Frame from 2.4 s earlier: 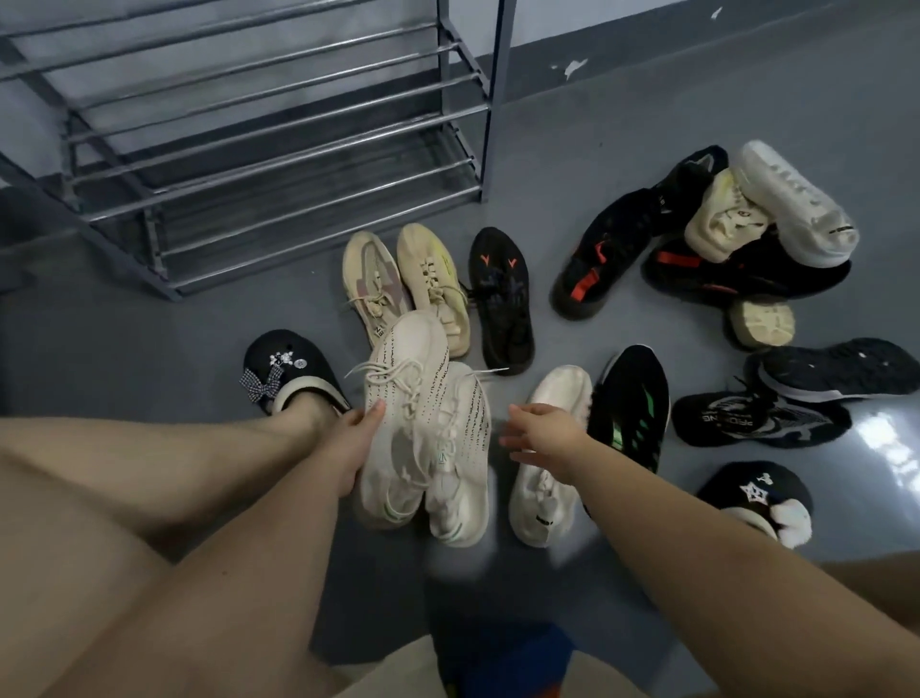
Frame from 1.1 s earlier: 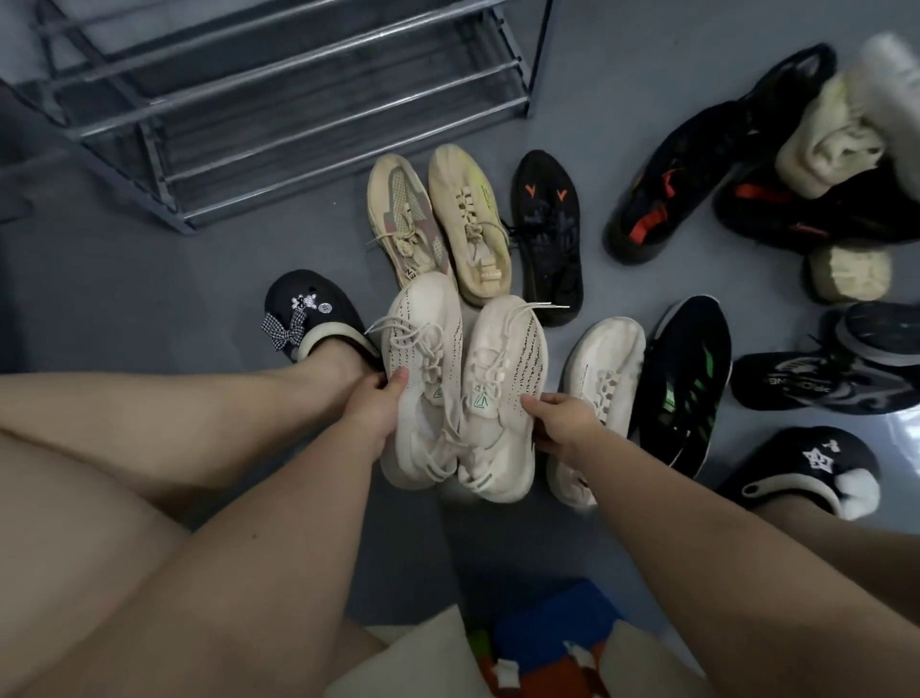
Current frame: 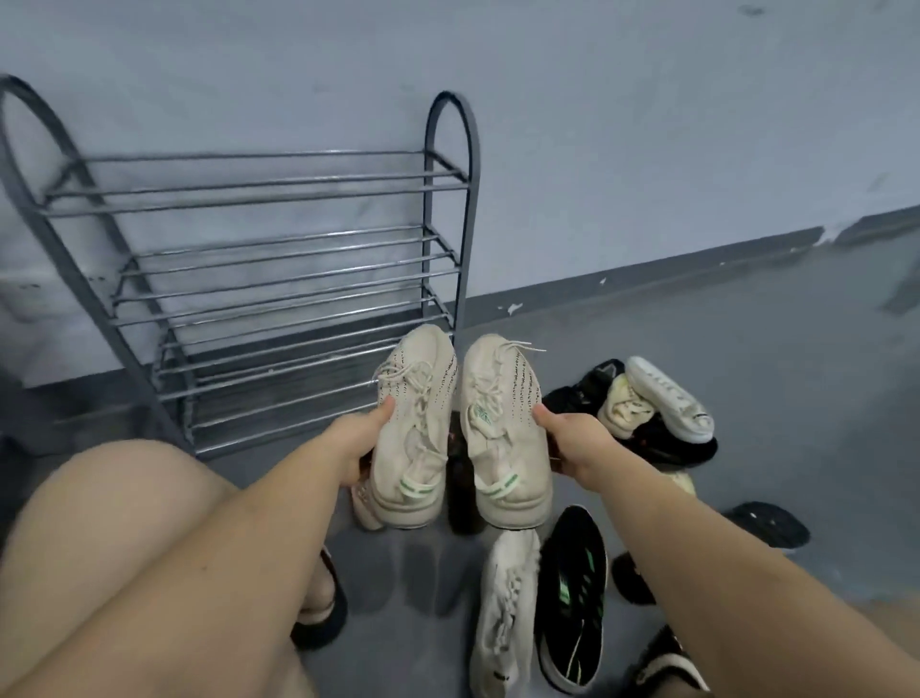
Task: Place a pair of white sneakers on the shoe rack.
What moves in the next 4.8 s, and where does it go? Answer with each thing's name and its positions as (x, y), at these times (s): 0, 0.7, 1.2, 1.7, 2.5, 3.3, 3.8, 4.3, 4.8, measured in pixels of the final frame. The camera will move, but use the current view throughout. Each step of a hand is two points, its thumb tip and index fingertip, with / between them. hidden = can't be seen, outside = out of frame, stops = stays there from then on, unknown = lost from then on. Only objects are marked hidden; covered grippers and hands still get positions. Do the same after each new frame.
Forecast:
white knit sneaker with green heel tag: (414, 425) (288, 241) (207, 198) (163, 202) (155, 207) (143, 176) (143, 176) hidden hidden
white knit sneaker with green heel tag: (505, 430) (383, 219) (283, 176) (249, 197) (230, 192) (199, 169) (199, 169) hidden hidden
left hand: (400, 393)/(401, 422) (246, 183)/(269, 214) (151, 139)/(174, 165) (106, 141)/(130, 171) (90, 156)/(106, 172) (278, 104)/(262, 64) (584, 278)/(579, 231) (659, 389)/(650, 349) (651, 408)/(641, 380)
right hand: (528, 405)/(521, 429) (400, 181)/(402, 214) (295, 139)/(295, 159) (246, 153)/(263, 181) (226, 146)/(233, 169) (312, 107)/(326, 53) (618, 289)/(636, 228) (750, 424)/(759, 370) (711, 435)/(718, 401)

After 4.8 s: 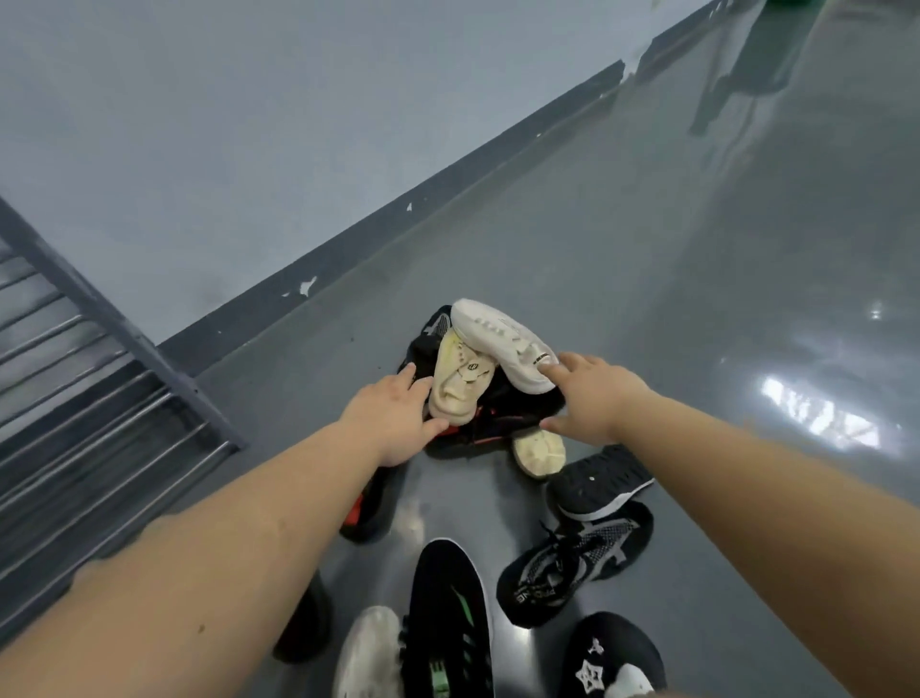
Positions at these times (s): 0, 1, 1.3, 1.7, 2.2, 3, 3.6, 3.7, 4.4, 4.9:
white sneaker with black heel lettering: (505, 344) (503, 344) (502, 353) (511, 376) (422, 406) (253, 647) outside outside outside outside
white sneaker with black heel lettering: (369, 658) (369, 658) (369, 658) (369, 658) (369, 658) (369, 658) (369, 658) (369, 658) outside outside
left hand: (449, 415)/(434, 368) (520, 376)/(512, 369) (507, 381)/(508, 374) (517, 393)/(500, 385) (400, 455)/(398, 429) outside/(253, 688) outside outside outside outside
right hand: (538, 419)/(537, 357) (547, 351)/(560, 354) (530, 364)/(533, 378) (539, 391)/(547, 402) (436, 410)/(438, 427) outside outside outside outside outside

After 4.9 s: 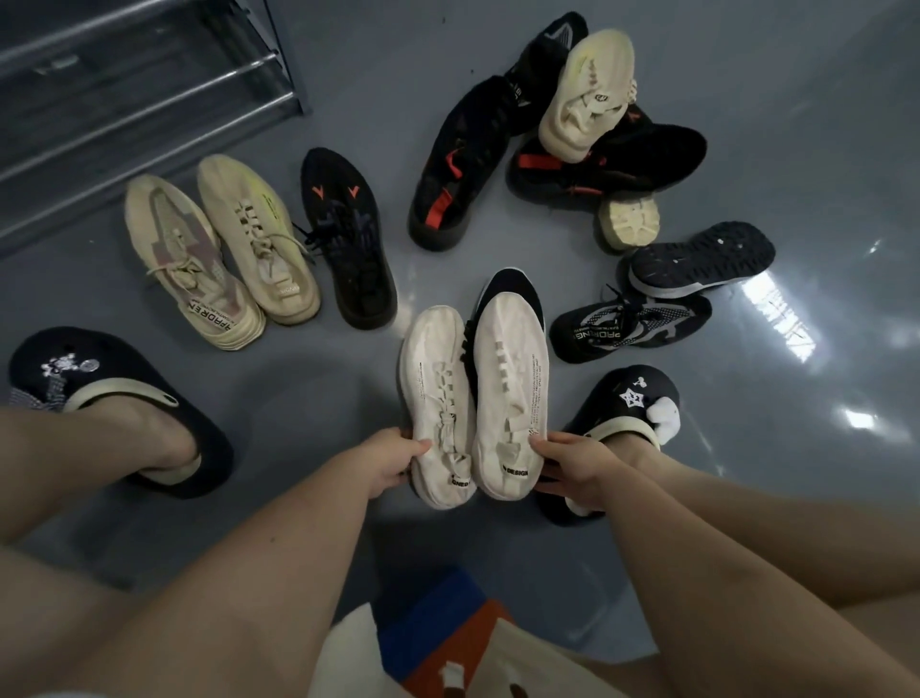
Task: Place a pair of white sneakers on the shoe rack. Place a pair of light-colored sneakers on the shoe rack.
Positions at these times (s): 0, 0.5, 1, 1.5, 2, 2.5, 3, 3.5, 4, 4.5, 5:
white sneaker with black heel lettering: (510, 396) (481, 388) (425, 368) (275, 261) outside hidden hidden hidden hidden hidden hidden
white sneaker with black heel lettering: (437, 407) (397, 390) (321, 360) (187, 258) outside hidden hidden hidden hidden hidden hidden
left hand: (430, 444)/(422, 443) (374, 446)/(379, 442) (275, 436)/(289, 440) (76, 339)/(96, 352) outside unknown
right hand: (526, 440)/(518, 438) (502, 432)/(495, 425) (466, 400)/(460, 403) (342, 291)/(340, 315) outside unknown

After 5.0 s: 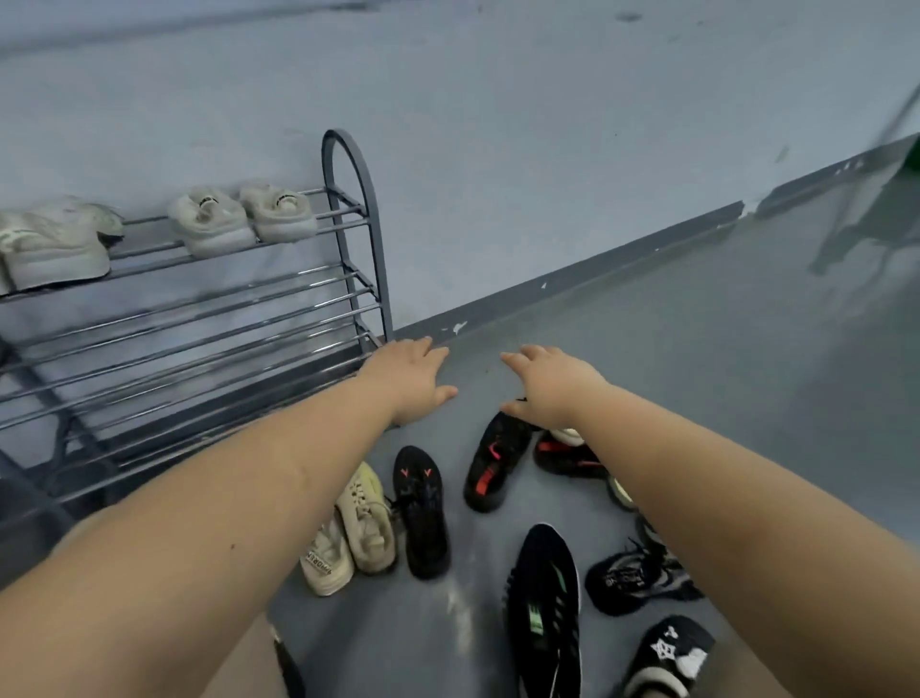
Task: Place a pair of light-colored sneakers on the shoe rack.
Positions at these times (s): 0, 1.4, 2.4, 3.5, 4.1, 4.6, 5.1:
beige sneaker with yellow accents: (569, 435) (569, 435) (569, 411) (391, 530) (343, 539) (312, 519) (313, 527)
left hand: (457, 384)/(447, 338) (518, 450)/(505, 434) (542, 431)/(540, 437) (384, 565)/(389, 572) (329, 572)/(339, 583) (297, 548)/(304, 558) (304, 560)/(310, 563)
right hand: (501, 401)/(502, 345) (536, 452)/(550, 426) (565, 424)/(571, 437) (414, 564)/(409, 559) (361, 567)/(367, 564) (369, 518)/(385, 510) (370, 534)/(387, 523)

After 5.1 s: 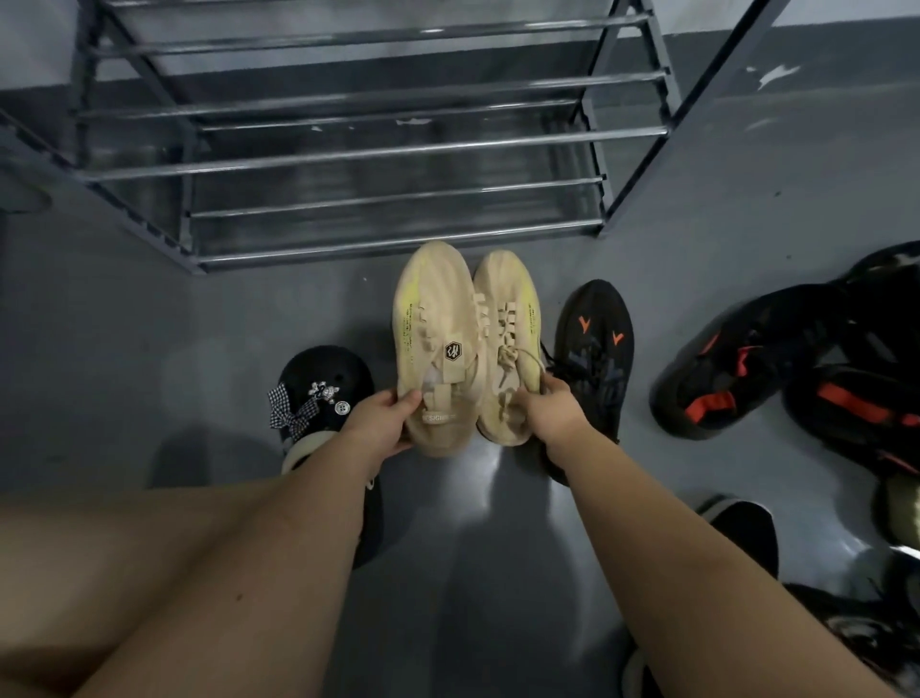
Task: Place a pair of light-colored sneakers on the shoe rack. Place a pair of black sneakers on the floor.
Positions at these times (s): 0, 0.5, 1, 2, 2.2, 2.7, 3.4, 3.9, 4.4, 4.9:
beige sneaker with yellow accents: (437, 348) (439, 347) (423, 367) outside outside outside outside outside stops
beige sneaker with yellow accents: (507, 347) (512, 345) (583, 381) outside outside outside outside outside outside hidden
left hand: (417, 393)/(422, 392) (418, 389)/(422, 394) (382, 435)/(392, 433) outside outside outside outside outside outside outside
right hand: (509, 393)/(531, 377) (521, 390)/(540, 377) (613, 458)/(603, 432) outside outside outside outside outside outside outside

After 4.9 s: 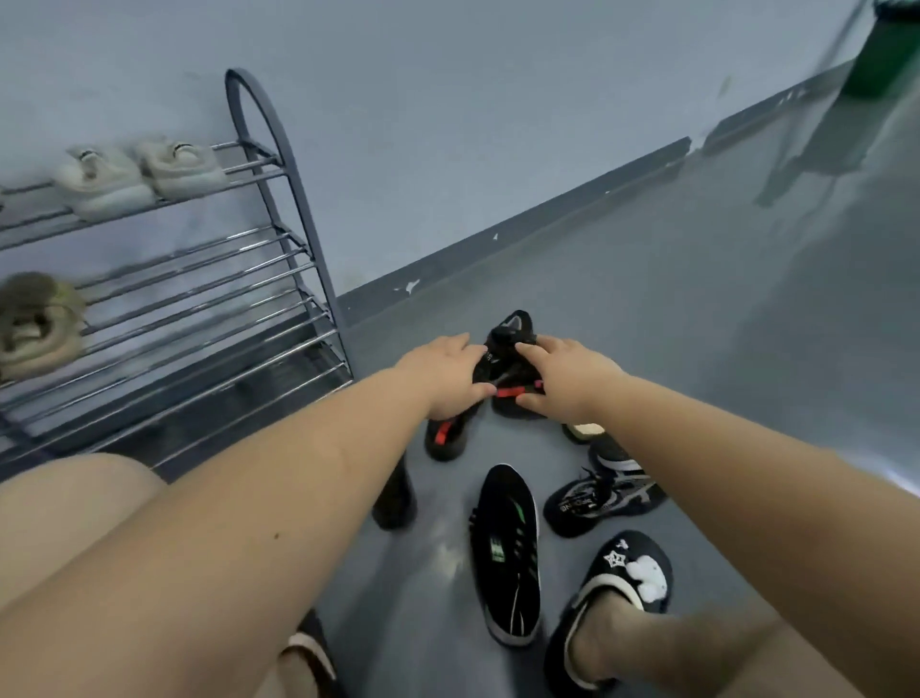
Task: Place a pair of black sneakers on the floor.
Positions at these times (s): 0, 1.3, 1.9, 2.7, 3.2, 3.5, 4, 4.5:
black sneaker with red heel stripe: (517, 396) (517, 396) (553, 359) (508, 351) (437, 414) (427, 471) (429, 488) (437, 492)
left hand: (496, 382)/(485, 339) (570, 429)/(555, 423) (522, 387)/(501, 373) (504, 354)/(509, 375) (431, 397)/(441, 421) (416, 454)/(423, 480) (420, 478)/(422, 516) (435, 487)/(428, 510)
right hand: (513, 394)/(517, 337) (593, 425)/(605, 412) (586, 378)/(601, 388) (550, 333)/(549, 341) (472, 373)/(470, 379) (456, 431)/(457, 436) (461, 465)/(465, 471) (458, 465)/(470, 468)

